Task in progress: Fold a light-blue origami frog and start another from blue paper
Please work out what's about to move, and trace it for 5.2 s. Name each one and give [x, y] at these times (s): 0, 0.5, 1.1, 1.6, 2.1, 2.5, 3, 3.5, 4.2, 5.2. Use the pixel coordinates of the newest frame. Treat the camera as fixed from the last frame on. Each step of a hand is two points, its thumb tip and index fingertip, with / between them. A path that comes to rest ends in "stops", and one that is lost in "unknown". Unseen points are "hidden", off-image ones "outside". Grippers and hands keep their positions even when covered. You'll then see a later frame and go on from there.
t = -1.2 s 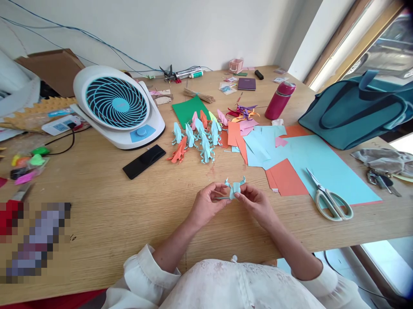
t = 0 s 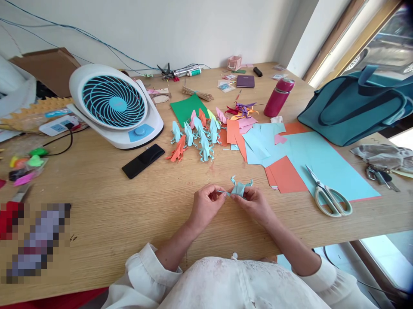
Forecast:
light-blue origami frog: [239, 190] [239, 189] [242, 184] [239, 188] [241, 186] [242, 187] [240, 187] [240, 190] [243, 188] [256, 195]
left hand: [225, 194]/[226, 195] [222, 194]/[225, 197] [227, 193]/[228, 193] [224, 194]/[227, 195] [227, 194]/[229, 197] [229, 195]/[231, 197] [228, 194]/[230, 194] [226, 194]/[227, 198] [229, 196]/[229, 198] [234, 196]/[233, 204]
right hand: [230, 197]/[230, 196] [229, 195]/[231, 199] [235, 191]/[234, 195] [229, 195]/[238, 202] [231, 192]/[240, 199] [231, 192]/[238, 199] [230, 193]/[236, 197] [230, 195]/[240, 202] [231, 193]/[236, 199] [238, 192]/[238, 196]

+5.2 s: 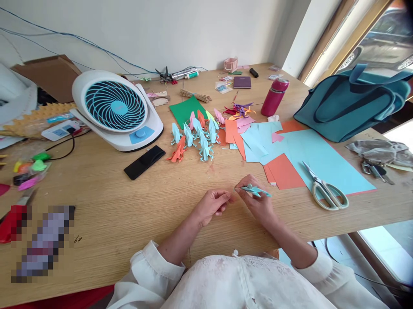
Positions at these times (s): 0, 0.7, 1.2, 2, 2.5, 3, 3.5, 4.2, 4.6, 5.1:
light-blue origami frog: [254, 191] [248, 205] [248, 188] [243, 193] [243, 186] [241, 181] [239, 183] [218, 187] stops
left hand: [234, 193]/[233, 200] [233, 195]/[229, 200] [232, 193]/[228, 198] [229, 194]/[225, 198] [227, 195]/[227, 199] [226, 194]/[225, 197] [225, 193]/[225, 198] [210, 201]/[211, 205] [211, 202]/[220, 198] [216, 199]/[223, 195]
right hand: [237, 188]/[237, 192] [234, 200]/[230, 201] [232, 191]/[234, 193] [230, 193]/[232, 197] [228, 190]/[231, 195] [233, 188]/[233, 193] [230, 189]/[235, 197] [222, 189]/[220, 186] [221, 190]/[216, 179] [232, 196]/[229, 195]

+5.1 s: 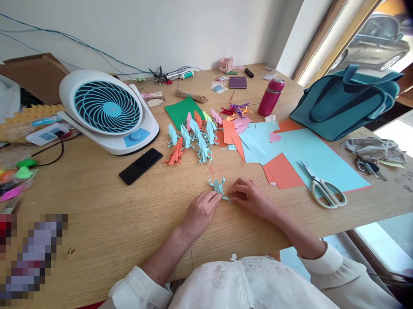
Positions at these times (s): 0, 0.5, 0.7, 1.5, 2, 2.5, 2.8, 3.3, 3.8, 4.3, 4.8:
light-blue origami frog: [218, 188] [220, 187] [220, 188] [220, 189] [220, 189] [220, 189] [220, 189] [229, 196] [229, 196] [229, 196] [236, 194]
left hand: [217, 202]/[224, 197] [218, 202]/[226, 196] [219, 202]/[226, 196] [211, 197]/[219, 193] [215, 206]/[217, 204] [207, 193]/[212, 194] [207, 196]/[213, 197] [232, 198]/[235, 195] [235, 198]/[236, 199] [234, 195]/[236, 196] [234, 195]/[236, 197]
right hand: [233, 198]/[230, 197] [230, 204]/[226, 199] [232, 198]/[231, 198] [237, 192]/[234, 194] [240, 199]/[238, 202] [233, 200]/[235, 197] [235, 198]/[236, 199] [240, 195]/[240, 198] [244, 197]/[242, 197] [242, 198]/[239, 198] [242, 195]/[243, 199]

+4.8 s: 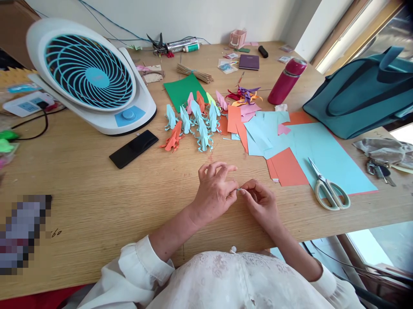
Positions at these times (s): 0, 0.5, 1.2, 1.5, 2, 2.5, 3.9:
light-blue origami frog: [236, 190] [238, 188] [229, 192] stops

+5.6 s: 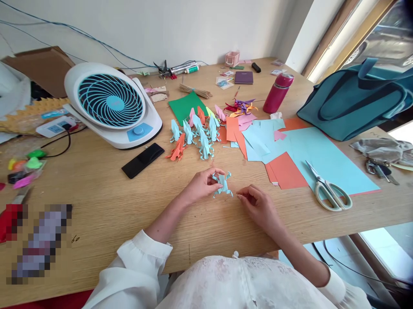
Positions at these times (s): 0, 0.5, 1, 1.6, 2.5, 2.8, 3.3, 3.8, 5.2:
light-blue origami frog: [223, 184] [222, 180] [222, 180] [222, 180] [222, 180] [219, 175] [188, 174] stops
left hand: [223, 187]/[225, 176] [211, 184]/[218, 174] [212, 195]/[215, 192] [211, 185]/[212, 186] [222, 184]/[221, 181] [215, 183]/[216, 179] [181, 176]/[180, 174] [179, 157]/[177, 150] [230, 202]/[237, 202]
right hand: [239, 195]/[238, 199] [240, 195]/[236, 194] [233, 195]/[231, 193] [229, 183]/[225, 184] [243, 184]/[239, 180] [225, 183]/[220, 179] [204, 176]/[197, 172] [205, 156]/[204, 145] [326, 193]/[329, 189]

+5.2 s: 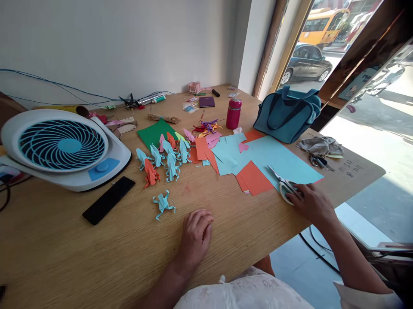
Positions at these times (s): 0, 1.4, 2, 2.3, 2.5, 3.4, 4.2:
white-handled scissors: [285, 185] [249, 170] stops
left hand: [208, 224]/[215, 222] [205, 222]/[210, 222] [205, 222]/[211, 223] [206, 223]/[212, 225] [206, 227]/[212, 229] stops
right hand: [289, 192]/[292, 187] [281, 174]/[291, 165] [284, 194]/[285, 186] [280, 192]/[284, 181] [288, 189]/[282, 182] [315, 184]/[311, 186] unknown

